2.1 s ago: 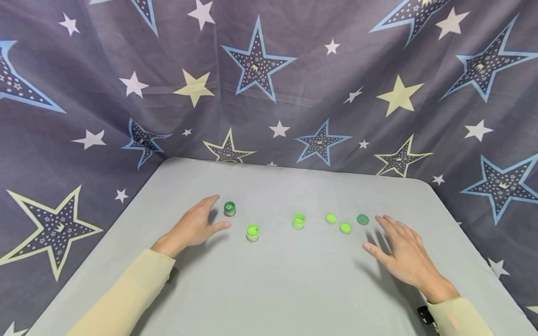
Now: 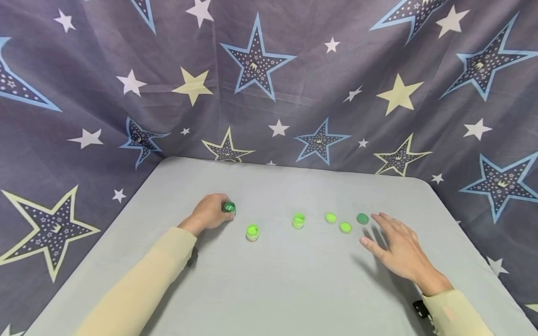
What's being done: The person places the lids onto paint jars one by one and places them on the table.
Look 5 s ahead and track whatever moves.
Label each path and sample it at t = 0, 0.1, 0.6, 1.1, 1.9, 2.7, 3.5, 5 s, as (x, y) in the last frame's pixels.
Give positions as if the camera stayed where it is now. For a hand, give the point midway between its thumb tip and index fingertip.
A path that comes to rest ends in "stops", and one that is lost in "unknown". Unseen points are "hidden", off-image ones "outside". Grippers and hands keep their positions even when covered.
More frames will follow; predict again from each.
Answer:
dark green paint jar: (229, 209) (230, 209) (231, 208) (233, 210) (243, 217) (249, 222) (252, 226) (261, 235)
dark green lid: (362, 218) (362, 218) (362, 218) (362, 218) (362, 218) (363, 218) (363, 220) (344, 225)
left hand: (227, 210) (228, 210) (230, 211) (232, 214) (241, 221) (246, 228) (248, 230) (256, 238)
right hand: (360, 226) (360, 225) (359, 220) (359, 217) (356, 214) (353, 215) (356, 218) (337, 225)

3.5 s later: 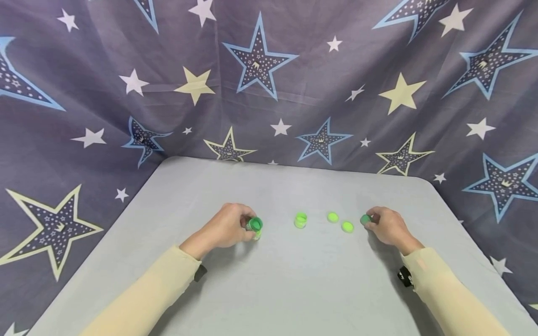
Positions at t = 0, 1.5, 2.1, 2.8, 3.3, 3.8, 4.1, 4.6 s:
dark green paint jar: (254, 225) (263, 234) (267, 237) (275, 243) (280, 244) (284, 246) stops
dark green lid: (366, 219) (347, 224) (337, 230) (324, 238) (312, 242) (303, 246) (300, 246) (296, 247)
left hand: (250, 229) (259, 237) (263, 240) (270, 246) (274, 247) (278, 248) (280, 249) (282, 251)
right hand: (358, 218) (339, 224) (328, 230) (316, 239) (304, 245) (296, 247) (293, 248) (290, 247)

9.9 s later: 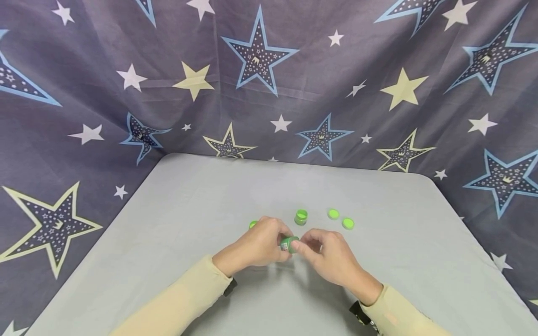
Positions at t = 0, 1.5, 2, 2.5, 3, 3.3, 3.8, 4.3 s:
dark green paint jar: (286, 245) (286, 245) (287, 244) (286, 244) (287, 243) (286, 244) (285, 240) (280, 235)
dark green lid: (293, 243) (294, 242) (295, 244) (295, 243) (295, 241) (294, 242) (294, 240) (286, 234)
left hand: (284, 249) (285, 249) (285, 247) (285, 247) (285, 248) (285, 247) (284, 245) (279, 238)

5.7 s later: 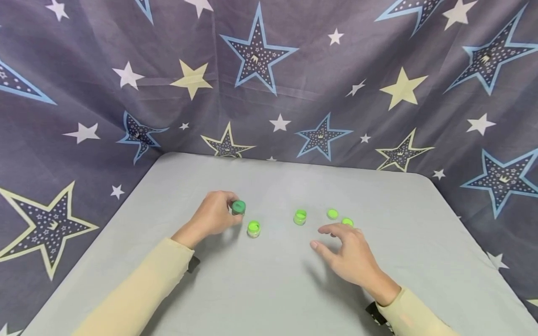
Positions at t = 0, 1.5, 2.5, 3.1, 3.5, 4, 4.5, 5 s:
dark green paint jar: (236, 209) (228, 216) hidden hidden hidden hidden (228, 217) (228, 217)
dark green lid: (240, 206) (229, 213) hidden hidden hidden hidden (228, 213) (228, 213)
lime green paint jar: (254, 229) (254, 229) (254, 229) (254, 229) (256, 228) (256, 227) (259, 229) (266, 232)
left hand: (235, 212) (226, 213) (244, 223) (248, 228) (250, 231) (251, 232) (253, 234) (258, 237)
right hand: (308, 236) (321, 239) (322, 238) (322, 238) (322, 238) (325, 236) (330, 229) (337, 224)

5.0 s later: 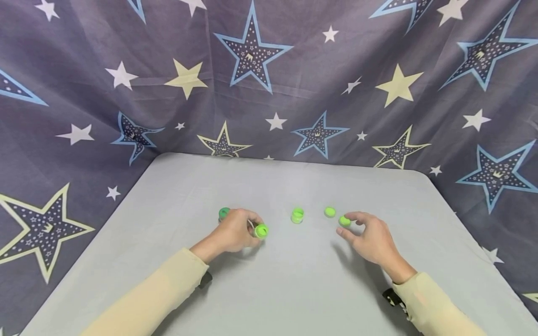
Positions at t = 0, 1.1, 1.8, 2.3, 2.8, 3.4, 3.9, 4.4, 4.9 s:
lime green paint jar: (261, 231) (265, 235) (267, 238) (269, 240) (270, 240) (273, 241) (275, 241) stops
lime green lid: (345, 220) (345, 220) (344, 221) (344, 223) (339, 226) (329, 231) (320, 235) (310, 239) (300, 243)
left hand: (255, 236) (258, 241) (262, 242) (263, 243) (264, 244) (266, 244) (269, 244) stops
right hand: (333, 222) (337, 217) (336, 220) (336, 221) (330, 225) (321, 231) (311, 236) (302, 239) (292, 242)

